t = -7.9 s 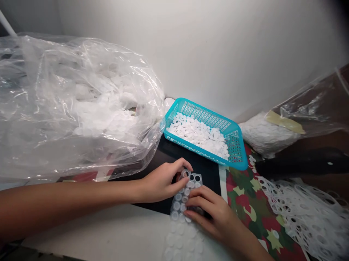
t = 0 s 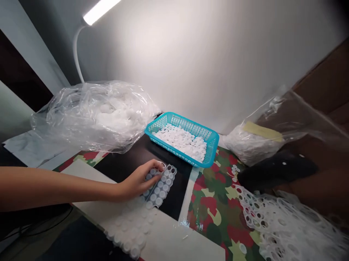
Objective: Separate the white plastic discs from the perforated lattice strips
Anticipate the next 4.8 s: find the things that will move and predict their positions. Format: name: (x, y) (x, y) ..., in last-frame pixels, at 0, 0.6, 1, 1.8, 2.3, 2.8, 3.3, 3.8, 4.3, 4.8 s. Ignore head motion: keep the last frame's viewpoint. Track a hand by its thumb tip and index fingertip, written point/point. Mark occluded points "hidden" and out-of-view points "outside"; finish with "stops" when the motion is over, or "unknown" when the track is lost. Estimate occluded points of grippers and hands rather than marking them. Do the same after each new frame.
white lattice strip with discs: (146, 203) (144, 190) (153, 190) (150, 190) (153, 190) (152, 193) stops
long flat white stick tool: hidden hidden hidden (176, 189) (187, 189) (184, 196) (180, 204) (182, 199) (197, 191) (186, 196)
left hand: (160, 176)/(163, 173) (133, 199)/(151, 183) (137, 208)/(157, 189) (136, 206)/(157, 188) (136, 205)/(159, 188) (138, 206)/(159, 188) (138, 206)/(160, 186) (139, 206)/(160, 188) stops

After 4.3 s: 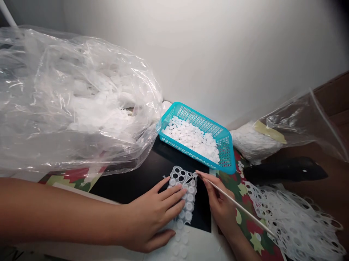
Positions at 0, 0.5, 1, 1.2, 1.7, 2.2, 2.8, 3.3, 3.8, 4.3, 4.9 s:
long flat white stick tool: (237, 205) (232, 215) (235, 207) (234, 214) (234, 214) (230, 226) (226, 222) (233, 201) (238, 195) (239, 193) (245, 190)
right hand: (206, 182)/(199, 173) (202, 193)/(192, 186) (202, 194)/(193, 190) (201, 195)/(192, 190) (201, 195)/(191, 190) (199, 193)/(189, 185) (197, 190)/(188, 184) (201, 184)/(194, 179) (208, 179)/(202, 174) (210, 178)/(204, 174) (214, 176)/(209, 174)

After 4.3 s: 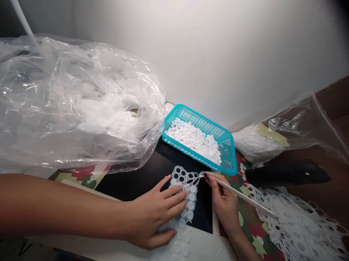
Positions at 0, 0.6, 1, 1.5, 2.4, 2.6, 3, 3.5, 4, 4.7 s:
long flat white stick tool: (241, 195) (247, 192) (237, 212) (214, 211) (206, 229) (203, 227) (225, 208) (221, 217) (221, 212) (223, 214)
left hand: (176, 234)/(190, 206) (176, 234)/(191, 206) (175, 237)/(189, 216) (175, 236)/(185, 218) (175, 236)/(180, 220) (174, 236)/(180, 220) (174, 238)/(185, 217) stops
right hand: (212, 179)/(206, 175) (216, 177)/(211, 175) (202, 189)/(194, 180) (184, 196)/(174, 188) (183, 198)/(170, 189) (182, 195)/(170, 185) (196, 183)/(188, 173) (193, 195)/(182, 187) (190, 197)/(180, 193) (198, 186)/(189, 178)

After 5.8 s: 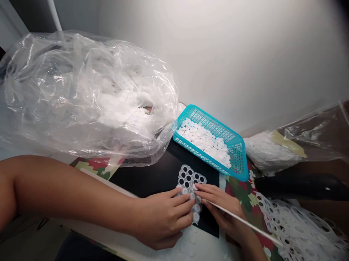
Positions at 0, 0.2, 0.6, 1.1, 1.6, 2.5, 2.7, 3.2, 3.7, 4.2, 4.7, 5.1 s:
long flat white stick tool: (240, 220) (242, 229) (230, 233) (234, 223) (249, 229) (250, 229) (250, 228) (248, 228) (246, 229) (230, 235) (237, 225) (242, 226)
right hand: (206, 201)/(196, 195) (206, 202)/(195, 196) (204, 201)/(193, 191) (212, 192)/(205, 181) (216, 200)/(206, 193) (212, 204)/(202, 198) (212, 204)/(202, 198) (211, 204)/(201, 198) (209, 202)/(199, 196) (206, 201)/(196, 194) (210, 198)/(203, 189) (213, 194)/(205, 185)

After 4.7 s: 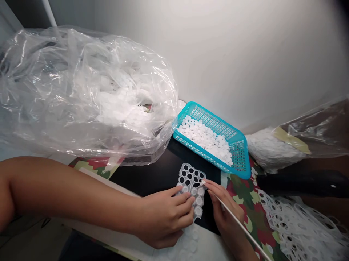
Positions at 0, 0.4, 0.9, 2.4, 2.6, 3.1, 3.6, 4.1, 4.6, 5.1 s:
white lattice strip with discs: (191, 210) (191, 211) (190, 212) (187, 214) stops
long flat white stick tool: (239, 223) (244, 224) (247, 222) (242, 220) (241, 222) (238, 222) (245, 206) (288, 218) (268, 231) (244, 219)
left hand: (181, 234)/(194, 213) (181, 234)/(194, 212) (183, 233)/(199, 207) (184, 220)/(194, 199) (184, 223)/(195, 196) (181, 228)/(195, 198) (184, 225)/(197, 196) (185, 225)/(197, 198) (185, 225)/(199, 198) (185, 224)/(200, 197)
right hand: (212, 196)/(204, 187) (214, 192)/(207, 183) (210, 194)/(203, 186) (208, 190)/(201, 182) (207, 191)/(200, 183) (207, 190)/(200, 182) (208, 192)/(201, 183) (250, 187)/(249, 175) (227, 195)/(219, 187) (208, 196)/(199, 188)

